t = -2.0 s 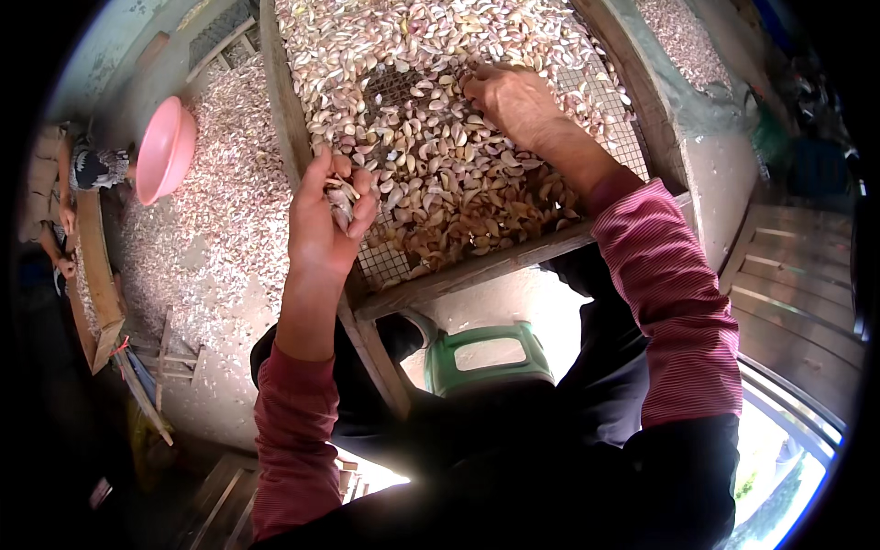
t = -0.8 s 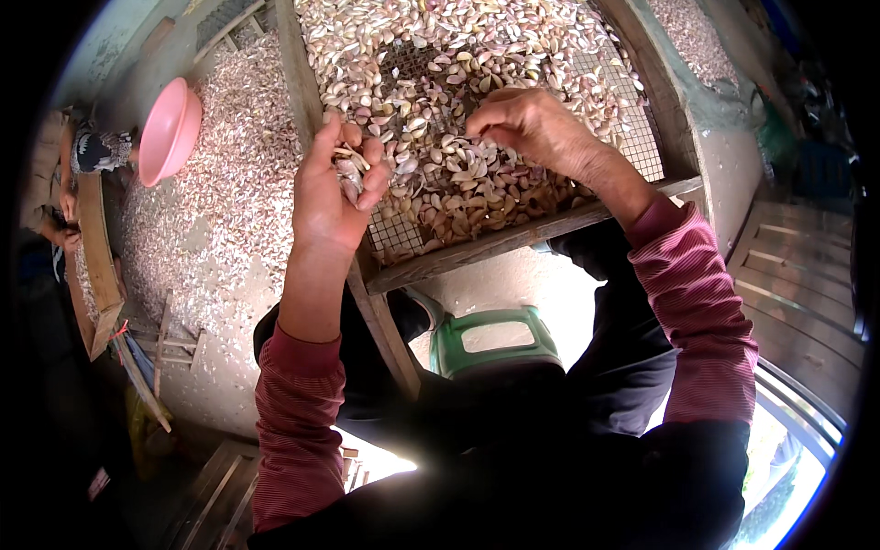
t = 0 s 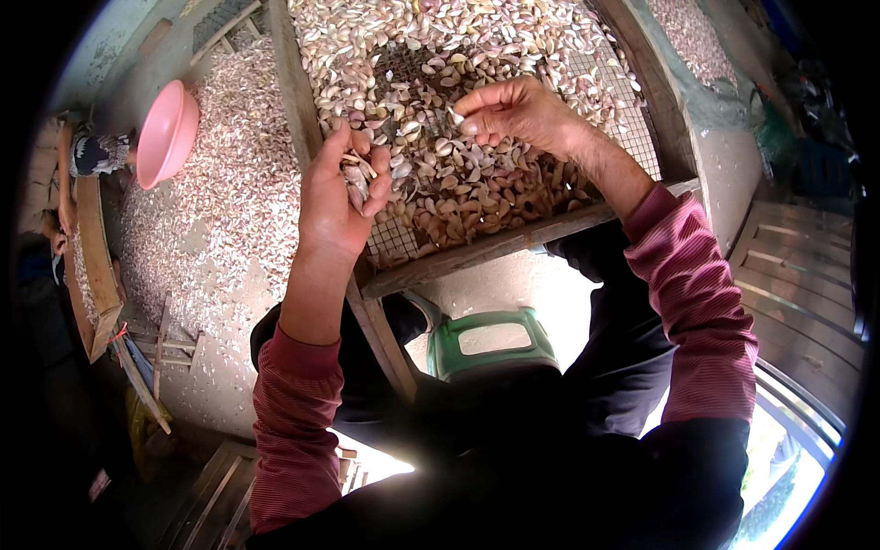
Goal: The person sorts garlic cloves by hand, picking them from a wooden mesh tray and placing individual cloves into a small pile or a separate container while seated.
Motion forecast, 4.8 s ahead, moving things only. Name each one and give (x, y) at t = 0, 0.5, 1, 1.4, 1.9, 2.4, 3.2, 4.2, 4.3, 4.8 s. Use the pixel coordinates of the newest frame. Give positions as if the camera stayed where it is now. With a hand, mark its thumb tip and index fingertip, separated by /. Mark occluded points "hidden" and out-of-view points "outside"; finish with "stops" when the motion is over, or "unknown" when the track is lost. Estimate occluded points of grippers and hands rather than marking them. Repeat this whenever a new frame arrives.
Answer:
handful of garlic cloves and scraps: (357, 175) (359, 175) (356, 174) (356, 178) (347, 178) (331, 183) (347, 183) (381, 184) (377, 189) (349, 189)
left hand: (337, 122)/(357, 147) (342, 121)/(359, 146) (339, 121)/(356, 146) (339, 122)/(358, 149) (327, 126)/(346, 150) (308, 128)/(331, 151) (327, 124)/(348, 149) (357, 131)/(391, 155) (356, 131)/(385, 160) (315, 138)/(352, 160)
right hand: (465, 123)/(454, 112) (519, 116)/(506, 105) (508, 139)/(498, 132) (537, 149)/(525, 132) (450, 151)/(426, 123) (536, 189)/(509, 181) (514, 133)/(505, 125) (433, 56)/(425, 40) (480, 11)/(475, 2) (493, 62)/(454, 41)

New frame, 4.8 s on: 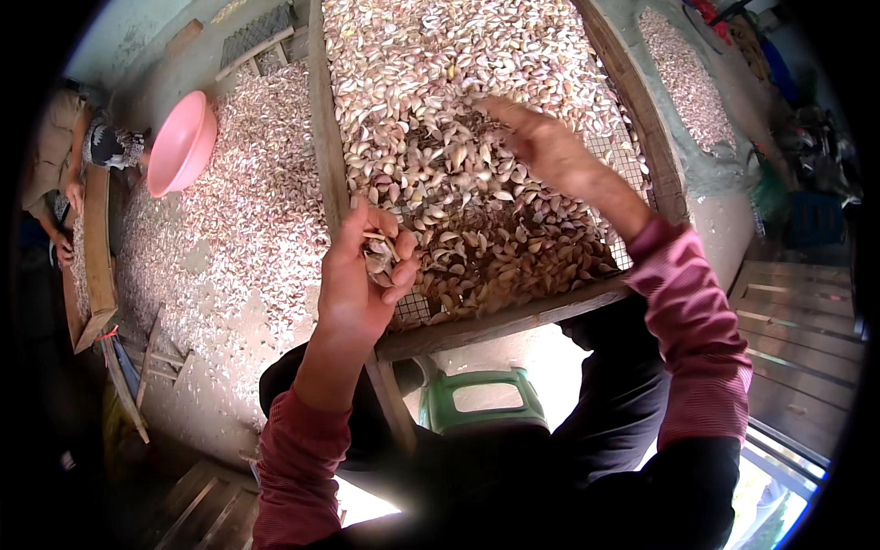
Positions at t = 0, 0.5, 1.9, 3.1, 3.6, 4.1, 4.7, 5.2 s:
handful of garlic cloves and scraps: (380, 257) (382, 253) hidden (375, 215) (388, 225) (417, 239) (380, 228) (363, 246)
slender white garlic clove: hidden hidden hidden hidden (447, 185) (437, 189) (386, 178) hidden
left hand: (351, 200)/(385, 230) (363, 196)/(392, 224) (447, 208)/(453, 216) (361, 164)/(387, 188) (389, 178)/(405, 199) (428, 195)/(442, 193) (378, 185)/(394, 172) (340, 201)/(367, 209)
right hand: (520, 138)/(485, 112) (528, 108)/(515, 94) (461, 201)/(446, 192) (469, 182)/(474, 181) (449, 194)/(437, 190) (449, 189)/(425, 182) (499, 132)/(504, 117) (542, 196)/(522, 184)

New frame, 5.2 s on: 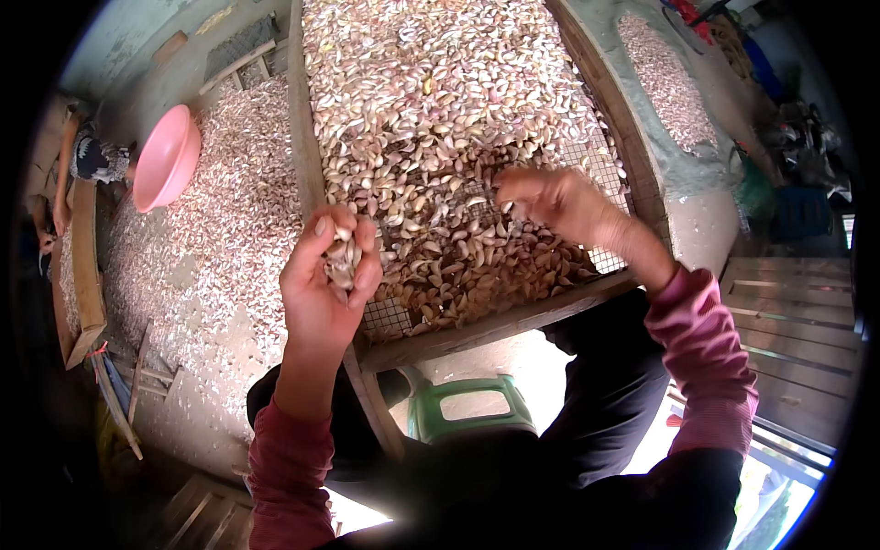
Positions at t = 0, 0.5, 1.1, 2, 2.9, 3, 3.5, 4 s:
handful of garlic cloves and scraps: (342, 260) (367, 268) (375, 280) (374, 277) (386, 282) (387, 277) (371, 278) (357, 254)
left hand: (319, 216)/(346, 224) (354, 224)/(375, 241) (363, 234)/(384, 250) (355, 235)/(378, 251) (373, 237)/(396, 253) (369, 237)/(394, 253) (352, 230)/(378, 246) (335, 207)/(363, 218)
right hand: (519, 206)/(500, 194) (487, 117)/(484, 118) (521, 145)/(499, 123) (542, 165)/(536, 161) (431, 171)/(418, 132) (416, 218)/(399, 178) (538, 148)/(530, 139) (519, 149)/(513, 147)

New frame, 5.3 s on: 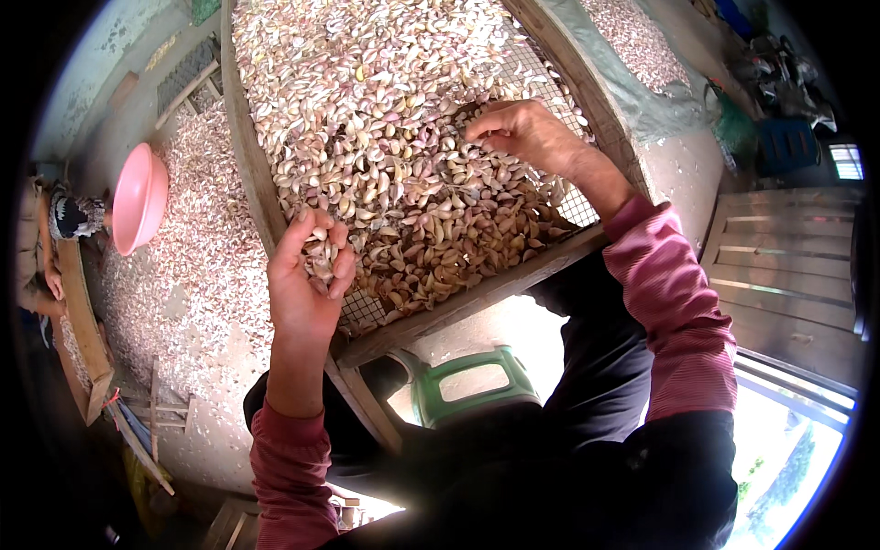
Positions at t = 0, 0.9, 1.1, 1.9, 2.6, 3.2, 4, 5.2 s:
handful of garlic cloves and scraps: (320, 258) (342, 266) (325, 265) (333, 267) (324, 273) (334, 276) (321, 277) (326, 272)
left hand: (302, 213)/(322, 226) (324, 206)/(346, 233) (306, 208)/(329, 231) (311, 202)/(331, 239) (298, 208)/(325, 244) (327, 213)/(352, 211) (309, 217)/(335, 215) (316, 216)/(341, 216)
right hand: (482, 140)/(469, 135) (503, 171)/(498, 167) (510, 151)/(507, 149) (463, 156)/(452, 141) (415, 168)/(407, 163) (423, 154)/(411, 139) (383, 129)/(379, 130) (448, 144)/(441, 140)

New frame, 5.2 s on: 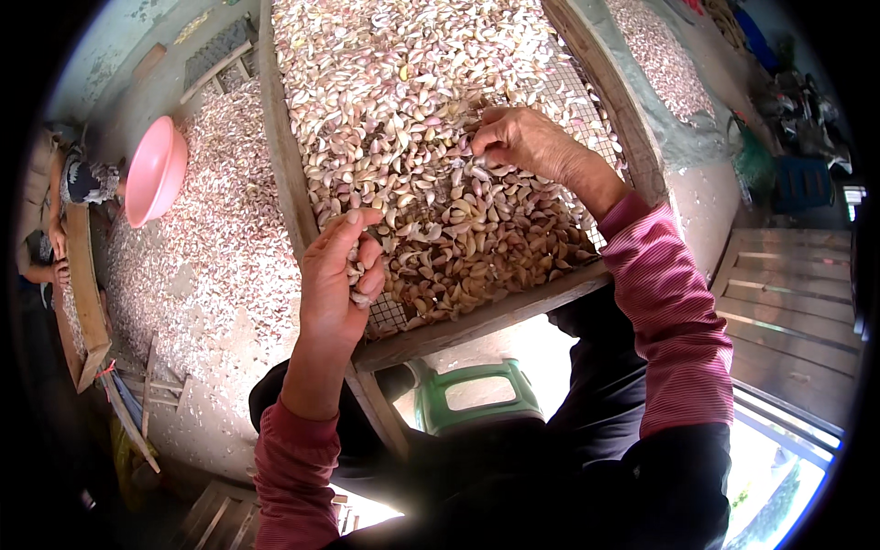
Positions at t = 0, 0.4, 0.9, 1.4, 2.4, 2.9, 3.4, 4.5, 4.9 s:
handful of garlic cloves and scraps: (356, 274) (360, 272) (389, 277) hidden hidden hidden hidden hidden hidden
garlic clove with loose white skin: (480, 159) (488, 123) (436, 180) (424, 233) (414, 219) (421, 239) (408, 221) (420, 242) (447, 217)
left hand: (352, 215)/(377, 218) (358, 214)/(380, 217) (402, 213)/(417, 213) (417, 232)/(420, 241) (411, 232)/(409, 221) (419, 241)/(421, 234) (394, 227)/(395, 214) (410, 243)/(421, 243) (413, 267)/(415, 276)
right hand: (487, 156)/(480, 151) (490, 123)/(484, 120) (451, 172)/(439, 165) (434, 232)/(425, 229) (428, 227)/(421, 217) (421, 226)/(420, 233) (421, 213)/(405, 212) (434, 242)/(428, 229) (450, 212)/(441, 222)

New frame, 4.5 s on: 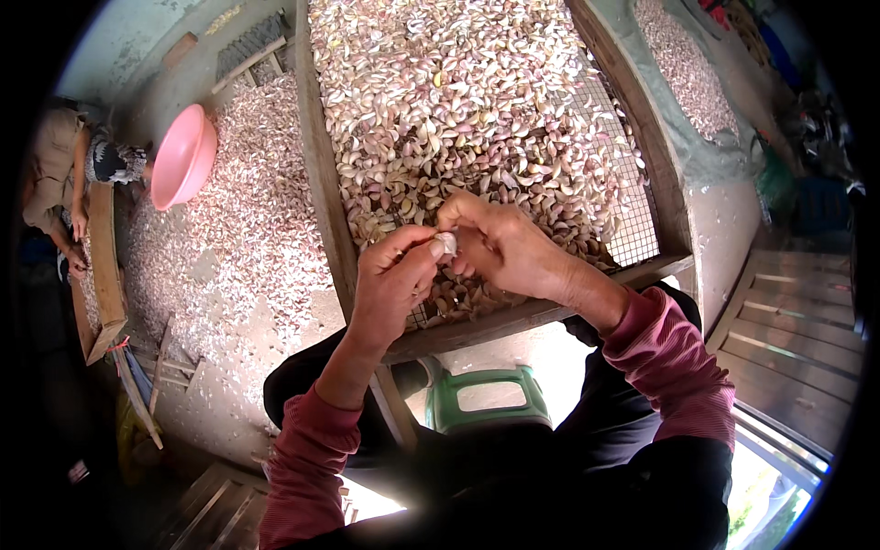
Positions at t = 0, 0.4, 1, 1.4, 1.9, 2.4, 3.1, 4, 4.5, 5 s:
garlic clove with loose white skin: (445, 243) (472, 221) hidden hidden hidden hidden hidden hidden hidden hidden
left hand: (436, 244)/(447, 244) (437, 267)/(438, 276) (473, 276)/(471, 295) (528, 324)/(517, 328) (523, 362)/(522, 356) (513, 341)/(510, 343) (503, 315)/(504, 333) (451, 261)/(462, 281) (451, 256)/(468, 275) (435, 249)/(452, 268)
right hand: (458, 244)/(453, 232) (475, 216)/(466, 226) (435, 149)/(429, 143) (361, 166)/(352, 129) (493, 143)/(475, 137) (462, 119)/(455, 111) (480, 110)/(467, 101) (427, 177)/(417, 179) (421, 118)/(427, 125) (446, 73)/(434, 71)

